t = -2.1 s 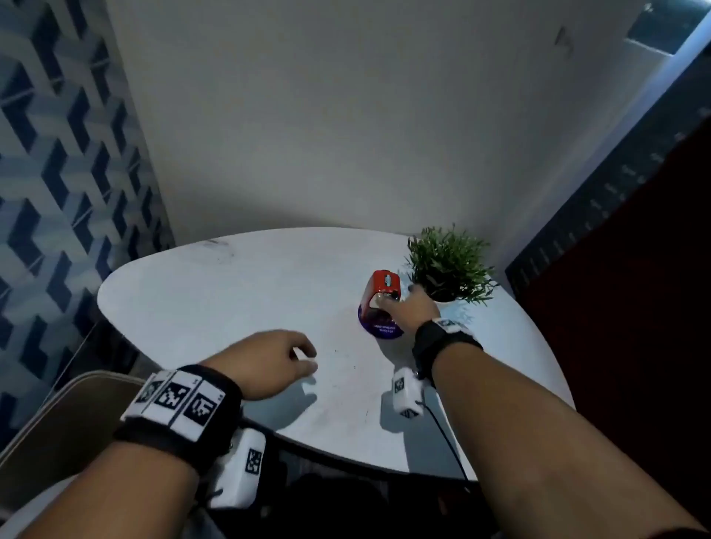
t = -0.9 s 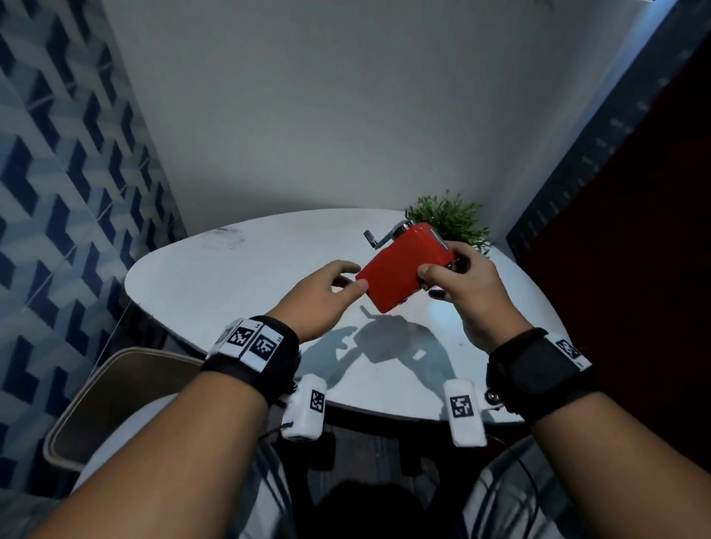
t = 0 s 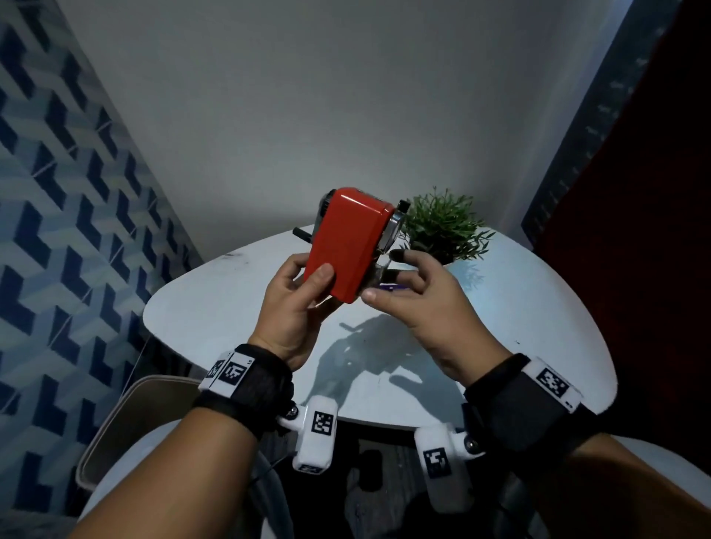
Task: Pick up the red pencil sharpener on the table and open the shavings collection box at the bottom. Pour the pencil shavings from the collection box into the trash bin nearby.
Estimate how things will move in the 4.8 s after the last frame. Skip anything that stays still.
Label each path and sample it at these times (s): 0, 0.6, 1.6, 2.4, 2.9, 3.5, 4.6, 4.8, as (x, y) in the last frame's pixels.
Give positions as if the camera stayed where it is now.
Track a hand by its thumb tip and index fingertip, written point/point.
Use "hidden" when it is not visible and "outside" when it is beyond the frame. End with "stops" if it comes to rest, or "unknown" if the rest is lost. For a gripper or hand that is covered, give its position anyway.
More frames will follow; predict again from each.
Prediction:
red pencil sharpener: (350, 242) (356, 247) (289, 229) (319, 247) (352, 274) (385, 267) (402, 310) (402, 310)
clear plastic shavings collection box: (375, 275) (384, 286) (402, 330) (393, 376) stops
left hand: (331, 268)/(327, 260) (337, 275)/(323, 261) (279, 259)/(280, 242) (297, 276)/(298, 253) (331, 297)/(331, 269) (337, 355)/(338, 336) (313, 359)/(316, 345) (320, 367)/(323, 349)
right hand: (367, 291)/(394, 253) (385, 290)/(392, 264) (412, 359)/(419, 326) (376, 341)/(405, 307) (364, 278)/(374, 246) (382, 262)/(408, 244) (390, 369)/(423, 345) (394, 402)/(413, 365)

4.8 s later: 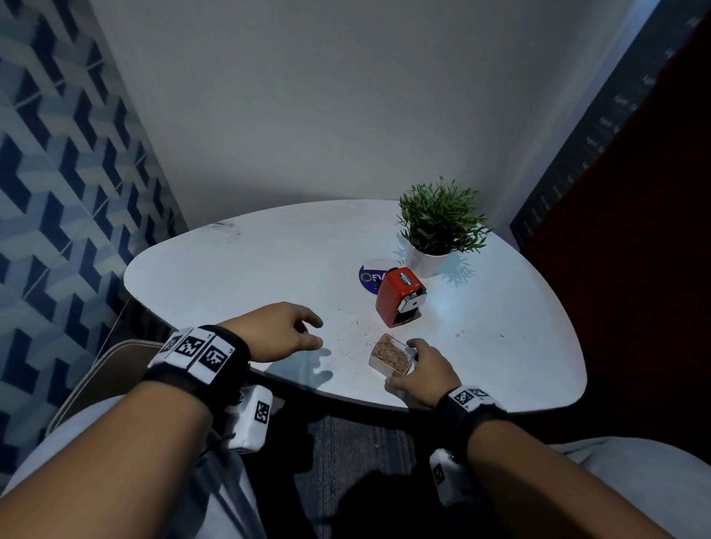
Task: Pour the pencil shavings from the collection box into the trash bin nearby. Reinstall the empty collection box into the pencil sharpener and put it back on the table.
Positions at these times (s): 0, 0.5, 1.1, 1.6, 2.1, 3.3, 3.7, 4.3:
clear plastic shavings collection box: (392, 357) (349, 323) hidden hidden hidden (352, 218) (489, 297) (502, 315)
left hand: (323, 341)/(324, 324) (346, 352)/(349, 293) unknown
right hand: (387, 381)/(405, 347) (358, 347)/(362, 301) unknown

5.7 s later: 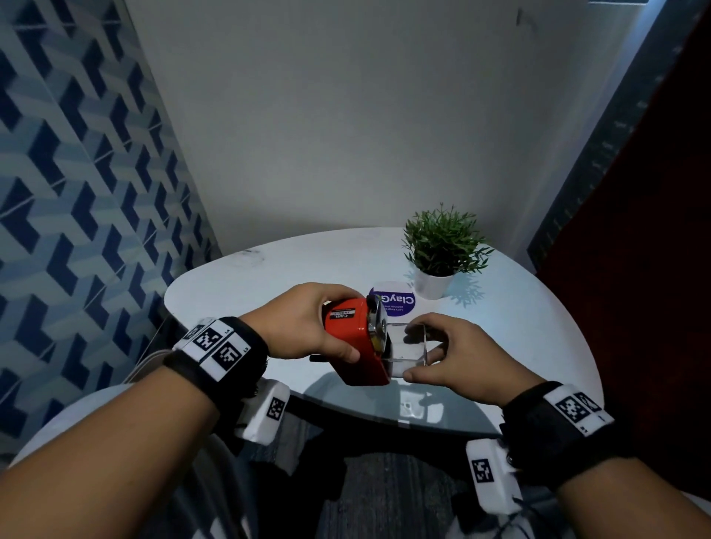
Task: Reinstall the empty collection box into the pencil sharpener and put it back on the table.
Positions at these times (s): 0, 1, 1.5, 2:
red pencil sharpener: (358, 339) (361, 346) (399, 288) hidden
left hand: (355, 360)/(365, 311) (367, 375)/(378, 314) (312, 354)/(327, 345) unknown
right hand: (404, 380)/(404, 339) (362, 386)/(370, 312) (392, 294)/(415, 276) unknown

